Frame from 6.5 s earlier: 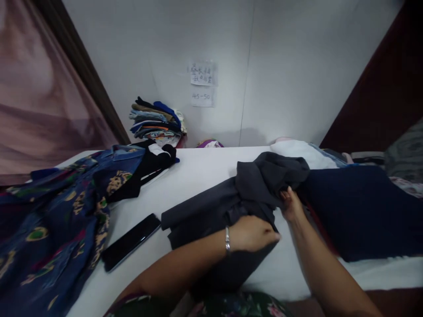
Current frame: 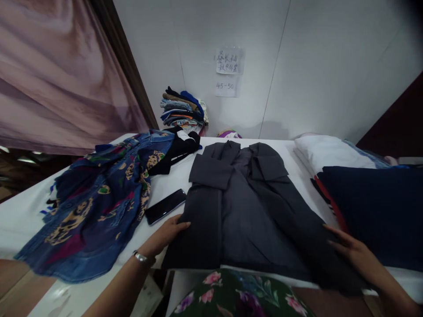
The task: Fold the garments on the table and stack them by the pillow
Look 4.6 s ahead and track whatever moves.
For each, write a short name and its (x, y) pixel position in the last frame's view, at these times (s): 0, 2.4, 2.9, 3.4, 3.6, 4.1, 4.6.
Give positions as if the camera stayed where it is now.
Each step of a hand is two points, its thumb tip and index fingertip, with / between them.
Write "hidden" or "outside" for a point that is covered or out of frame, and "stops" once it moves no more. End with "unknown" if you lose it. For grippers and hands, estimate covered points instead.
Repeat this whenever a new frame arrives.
dark grey blazer: (248, 211) (244, 202) (250, 200) (249, 200) (247, 196) (249, 196) (251, 193)
left hand: (195, 224)/(196, 223) (260, 203)/(261, 199) (374, 267)/(366, 257) (302, 253)/(292, 254) (264, 197)/(258, 206) (256, 165)/(254, 169) (251, 145)/(251, 147)

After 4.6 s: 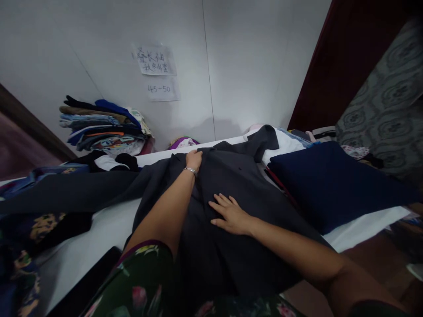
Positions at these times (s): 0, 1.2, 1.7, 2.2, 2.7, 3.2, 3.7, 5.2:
dark grey blazer: (215, 211) (212, 217) (210, 224) (213, 222) (209, 237) (212, 228) (212, 234) (206, 226)
left hand: (203, 156)/(203, 157) (235, 246)/(235, 236) (244, 307)/(242, 284) (214, 296)/(208, 293) (174, 245)/(173, 242) (142, 258)/(131, 246) (190, 233)/(182, 207) (217, 261)/(217, 240)
right hand: (212, 226)/(209, 206) (287, 214)/(284, 202) (284, 206)/(280, 210) (284, 221)/(284, 218) (242, 229)/(236, 207) (214, 242)/(208, 224) (219, 223)/(214, 210) (194, 186)/(189, 187)

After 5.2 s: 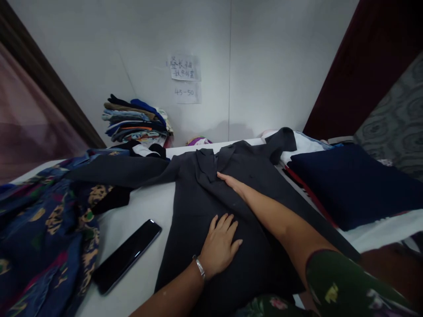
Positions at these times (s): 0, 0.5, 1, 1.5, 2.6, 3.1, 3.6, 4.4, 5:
dark grey blazer: (228, 211) (226, 210) (230, 210) (228, 207) (228, 201) (232, 202) (232, 206) (226, 206) (225, 208)
left hand: (241, 241)/(240, 224) (240, 240)/(240, 223) (242, 241)/(241, 224) (243, 245)/(241, 224) (244, 245)/(241, 225) (244, 246)/(241, 224) (242, 244)/(241, 223) (192, 151)/(192, 144) (190, 160)/(192, 158)
right hand: (216, 175)/(211, 176) (241, 168)/(241, 158) (236, 162)/(234, 158) (213, 160)/(215, 161) (231, 154)/(231, 153) (238, 151)/(242, 146) (250, 168)/(243, 164) (238, 199)/(233, 189) (243, 191)/(241, 195)

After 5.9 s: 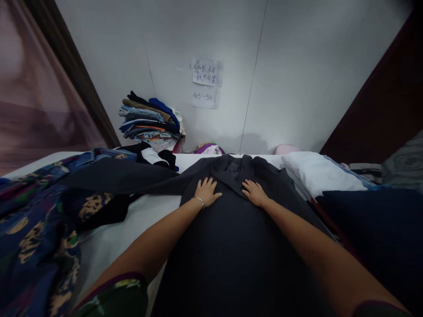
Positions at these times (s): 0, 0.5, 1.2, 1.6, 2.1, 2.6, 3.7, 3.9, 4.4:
dark grey blazer: (235, 225) (238, 227) (246, 244) (246, 244) (248, 244) (245, 239) (240, 228) stops
left hand: (220, 191)/(216, 181) (233, 210)/(228, 197) (194, 285)/(194, 256) (175, 302)/(168, 274) outside/(160, 312) unknown
right hand: (242, 190)/(241, 183) (247, 203)/(246, 194) (297, 262)/(289, 241) (302, 267)/(293, 248) (284, 302)/(271, 274) (289, 297)/(276, 281) (250, 312)/(238, 282) (281, 255)/(270, 246) (288, 179)/(281, 186)

